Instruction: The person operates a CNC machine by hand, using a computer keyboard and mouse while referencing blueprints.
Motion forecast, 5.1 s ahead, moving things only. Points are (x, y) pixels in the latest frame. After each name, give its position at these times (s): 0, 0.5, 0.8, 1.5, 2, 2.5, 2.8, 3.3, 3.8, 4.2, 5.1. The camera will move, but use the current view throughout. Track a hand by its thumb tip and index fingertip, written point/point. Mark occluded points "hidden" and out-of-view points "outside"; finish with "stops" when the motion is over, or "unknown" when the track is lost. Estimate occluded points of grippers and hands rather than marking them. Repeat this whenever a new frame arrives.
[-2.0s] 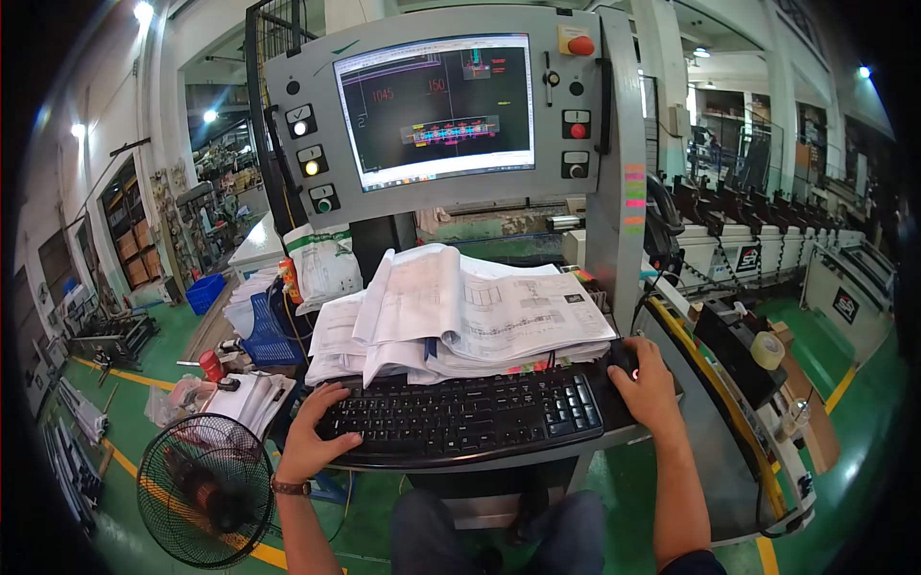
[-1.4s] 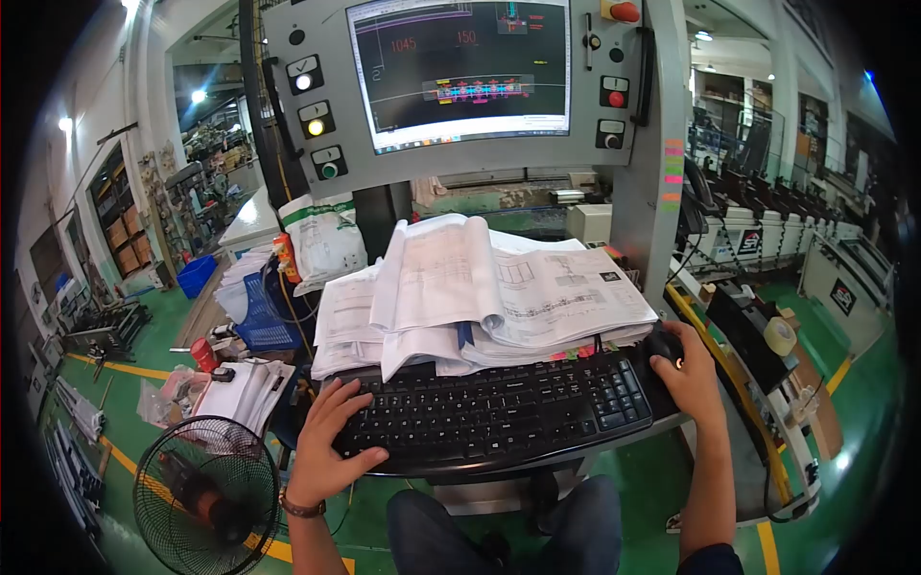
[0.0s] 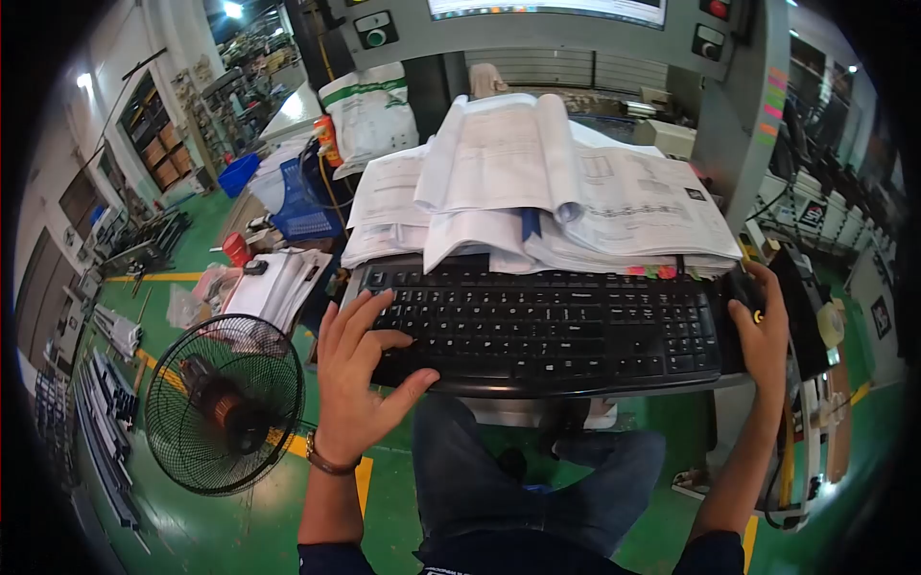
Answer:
left hand: (428, 376)/(404, 338) (494, 370)/(501, 307) (438, 349)/(405, 280) (425, 372)/(394, 289) stops

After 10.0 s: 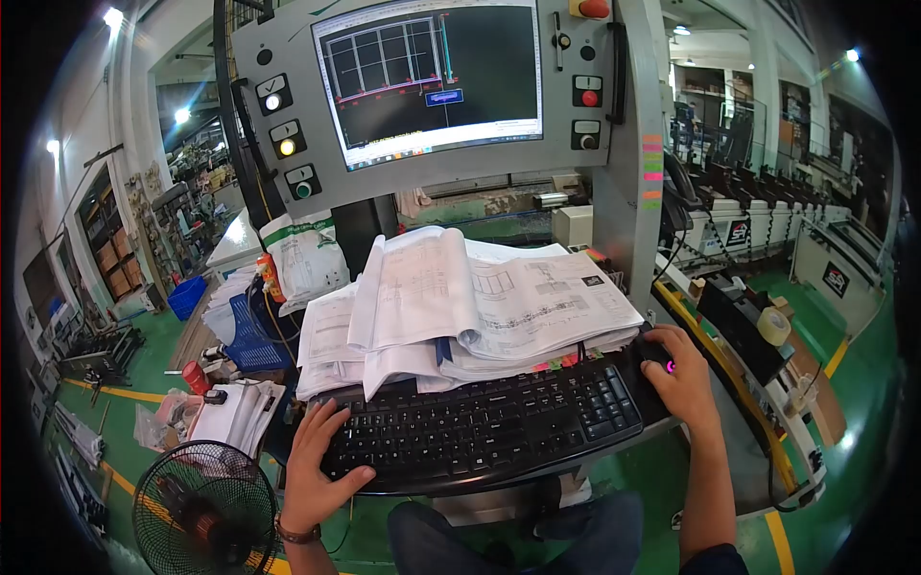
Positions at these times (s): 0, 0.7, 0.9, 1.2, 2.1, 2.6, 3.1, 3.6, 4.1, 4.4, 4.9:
left hand: (375, 476)/(342, 415) (446, 493)/(428, 451) (442, 494)/(425, 455) (403, 466)/(383, 414) (377, 475)/(342, 414) (376, 476)/(343, 415) unknown

